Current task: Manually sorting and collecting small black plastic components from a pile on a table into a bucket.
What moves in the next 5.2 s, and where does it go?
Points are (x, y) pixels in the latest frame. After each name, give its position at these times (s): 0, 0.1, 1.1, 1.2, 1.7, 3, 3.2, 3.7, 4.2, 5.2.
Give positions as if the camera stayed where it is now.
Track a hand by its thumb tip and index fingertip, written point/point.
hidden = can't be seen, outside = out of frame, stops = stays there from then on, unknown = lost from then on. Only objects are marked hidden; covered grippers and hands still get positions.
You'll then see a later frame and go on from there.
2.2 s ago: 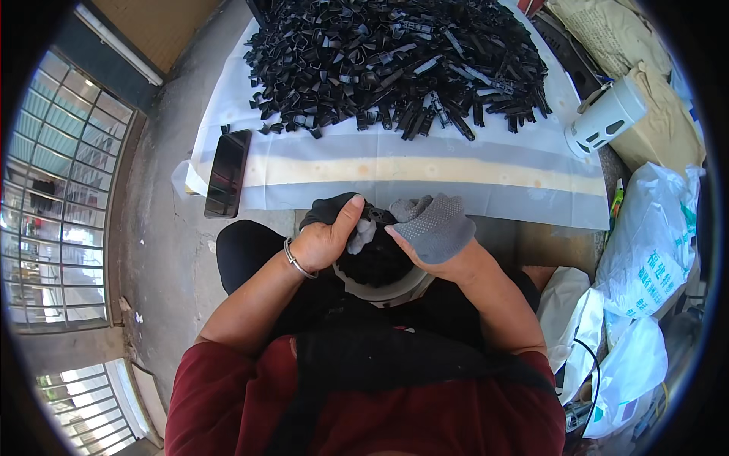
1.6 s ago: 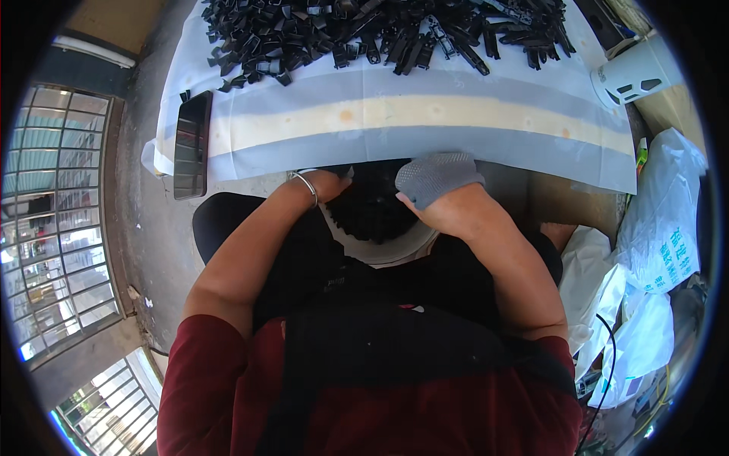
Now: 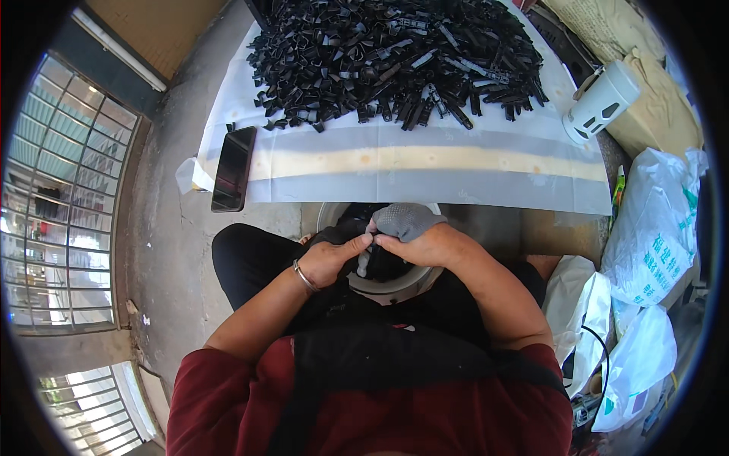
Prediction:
long black plastic clip: (371, 241) (370, 239) (366, 198) (363, 197) hidden hidden hidden hidden hidden hidden
long black plastic clip: hidden hidden hidden hidden hidden hidden hidden (426, 129) (418, 130) (366, 199)
left hand: (360, 237)/(372, 237) (365, 250)/(365, 244) (355, 178)/(371, 194) (353, 174)/(369, 193) (332, 145)/(343, 167) (366, 118)/(359, 104) (364, 128)/(363, 114) (338, 117)/(329, 104) (341, 144)/(337, 125) (360, 193)/(361, 158)
right hand: (378, 239)/(375, 229) (379, 234)/(380, 227) (370, 207)/(371, 197) (370, 206)/(370, 192) (418, 137)/(427, 128) (420, 126)/(426, 119) (421, 137)/(424, 128) (424, 132)/(440, 133) (421, 143)/(433, 143) (372, 208)/(369, 189)

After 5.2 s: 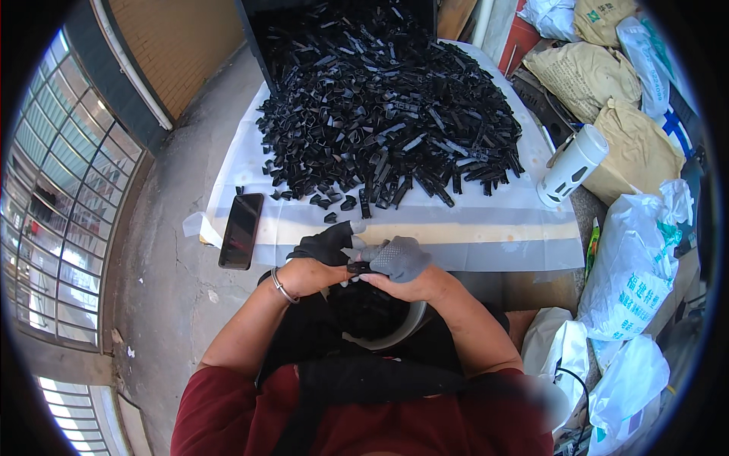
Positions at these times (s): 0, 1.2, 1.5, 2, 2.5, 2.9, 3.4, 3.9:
long black plastic clip: (364, 204) (370, 214) (372, 217) (360, 259) (364, 249) (361, 260) (360, 266) hidden
left hand: (354, 262)/(356, 231) (328, 215)/(319, 207) (333, 225)/(329, 216) (355, 259)/(348, 243) (340, 234)/(351, 254) (351, 244)/(351, 255) (350, 251)/(340, 258) (344, 213)/(339, 204)
right hand: (364, 277)/(362, 260) (361, 224)/(369, 217) (386, 229)/(383, 219) (367, 265)/(365, 252) (374, 259)/(381, 249) (365, 271)/(364, 253) (368, 269)/(373, 255) (419, 212)/(423, 200)

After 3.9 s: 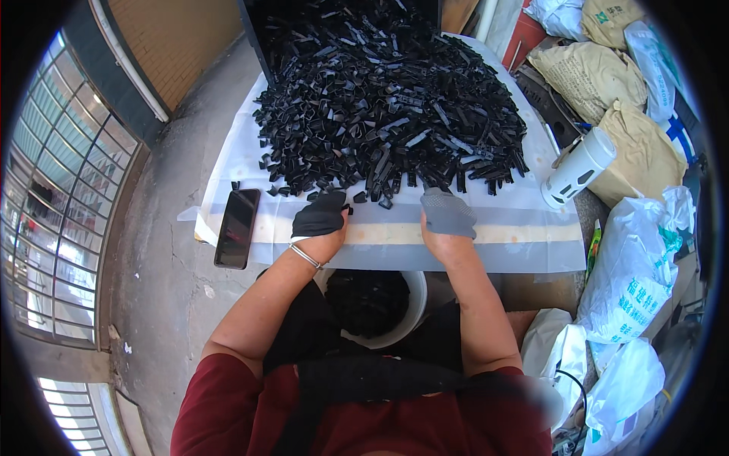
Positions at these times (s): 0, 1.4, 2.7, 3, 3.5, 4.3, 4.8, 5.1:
long black plastic clip: hidden hidden (387, 234) (369, 227) (351, 259) (362, 250) (357, 260) (355, 258)
left hand: (344, 209)/(339, 199) (365, 248)/(360, 258) (357, 239)/(350, 233) (356, 241)/(350, 238) (348, 261)/(350, 256) (342, 236)/(346, 251) (347, 252)/(347, 256) (333, 238)/(343, 252)
right hand: (422, 209)/(426, 198) (367, 271)/(367, 257) (396, 243)/(398, 229) (382, 239)/(378, 229) (356, 269)/(356, 251) (370, 262)/(377, 246) (360, 268)/(361, 251) (364, 267)/(369, 254)

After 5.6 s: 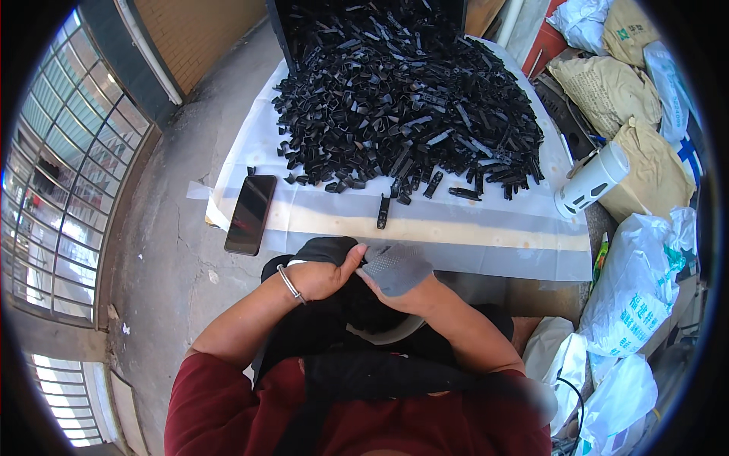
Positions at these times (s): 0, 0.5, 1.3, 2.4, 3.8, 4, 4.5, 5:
long black plastic clip: (383, 211) (382, 219) (384, 241) hidden hidden hidden hidden hidden
long black plastic clip: (465, 194) (465, 194) (465, 194) (430, 202) (391, 254) hidden hidden hidden
long black plastic clip: (433, 185) (433, 185) (433, 185) (433, 185) (433, 185) (425, 197) (402, 233) (385, 238)
small black plastic cap: hidden hidden (414, 205) (414, 205) (414, 205) (415, 205) (391, 235) hidden
left hand: (361, 246)/(356, 250) (344, 205)/(340, 193) (358, 226)/(363, 240) (361, 212)/(359, 201) (375, 242)/(363, 245) (405, 210)/(403, 200) (387, 238)/(381, 233) (365, 228)/(369, 245)
right hand: (362, 274)/(364, 255) (400, 221)/(392, 208) (386, 254)/(394, 240) (440, 215)/(445, 203) (404, 239)/(410, 232) (431, 192)/(435, 188) (410, 242)/(409, 222) (392, 253)/(401, 243)

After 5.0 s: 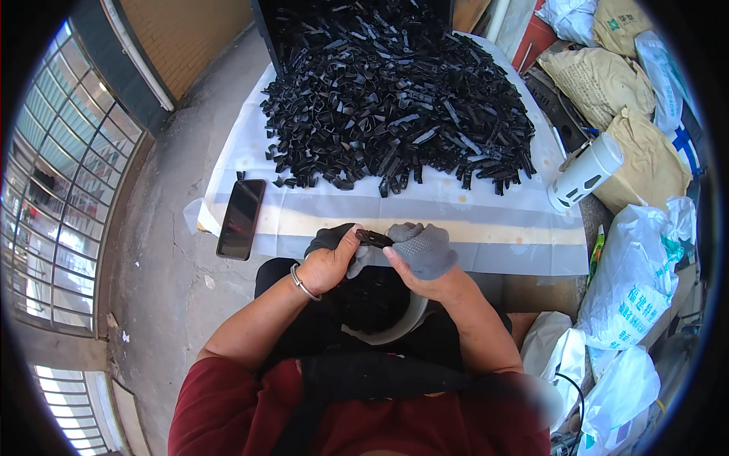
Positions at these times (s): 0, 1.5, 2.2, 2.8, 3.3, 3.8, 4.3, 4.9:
long black plastic clip: hidden (412, 158) (382, 238) (380, 238) (382, 246) hidden hidden hidden
long black plastic clip: hidden hidden (400, 186) (400, 186) (400, 186) (400, 186) (401, 202) (398, 211)
left hand: (354, 229)/(359, 246) (391, 192)/(386, 185) (370, 245)/(367, 212) (353, 220)/(365, 239) (368, 227)/(366, 246) (354, 218)/(335, 212) (362, 197)/(364, 182) (354, 218)/(355, 202)
right hand: (382, 253)/(391, 243) (414, 185)/(411, 173) (382, 253)/(383, 236) (384, 254)/(391, 237) (388, 256)/(397, 247) (390, 227)/(401, 222) (410, 217)/(413, 208) (401, 223)/(406, 213)

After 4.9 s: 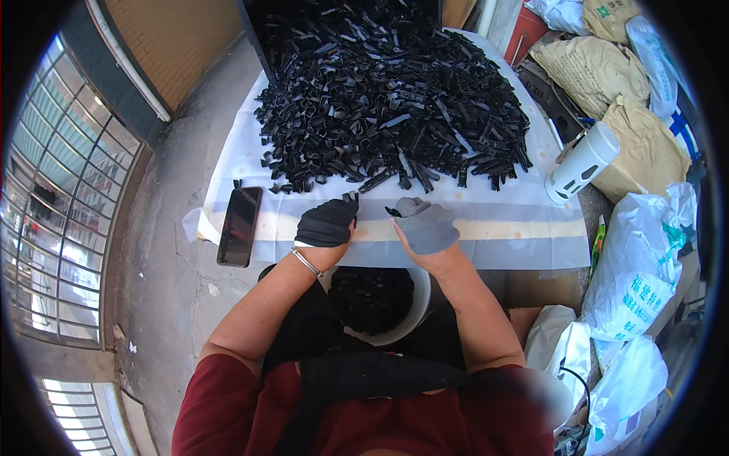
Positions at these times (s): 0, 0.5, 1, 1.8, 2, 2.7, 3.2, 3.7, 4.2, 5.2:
long black plastic clip: (394, 212) (363, 249) (364, 245) (372, 246) (371, 250) hidden hidden hidden hidden hidden
long black plastic clip: (375, 181) (375, 181) (375, 181) (375, 181) (375, 181) (366, 186) (373, 199) (366, 239) (368, 241) hidden
small black plastic cap: hidden (348, 199) (348, 199) (348, 199) (348, 199) (349, 199) (342, 213) hidden hidden hidden
left hand: (351, 220)/(352, 204) (357, 257)/(362, 245) (348, 230)/(362, 243) (360, 226)/(355, 243) (362, 229)/(356, 243) (353, 205)/(345, 193) (341, 220)/(341, 207) (352, 227)/(364, 247) (353, 222)/(355, 245) (348, 205)/(351, 198)
right hand: (399, 224)/(403, 213) (371, 256)/(374, 233) (368, 256)/(377, 244) (381, 261)/(387, 243) (381, 261)/(388, 245) (385, 192)/(386, 186) (380, 215)/(387, 207) (366, 246)/(373, 234) (380, 251)/(390, 243) (421, 204)/(426, 187)

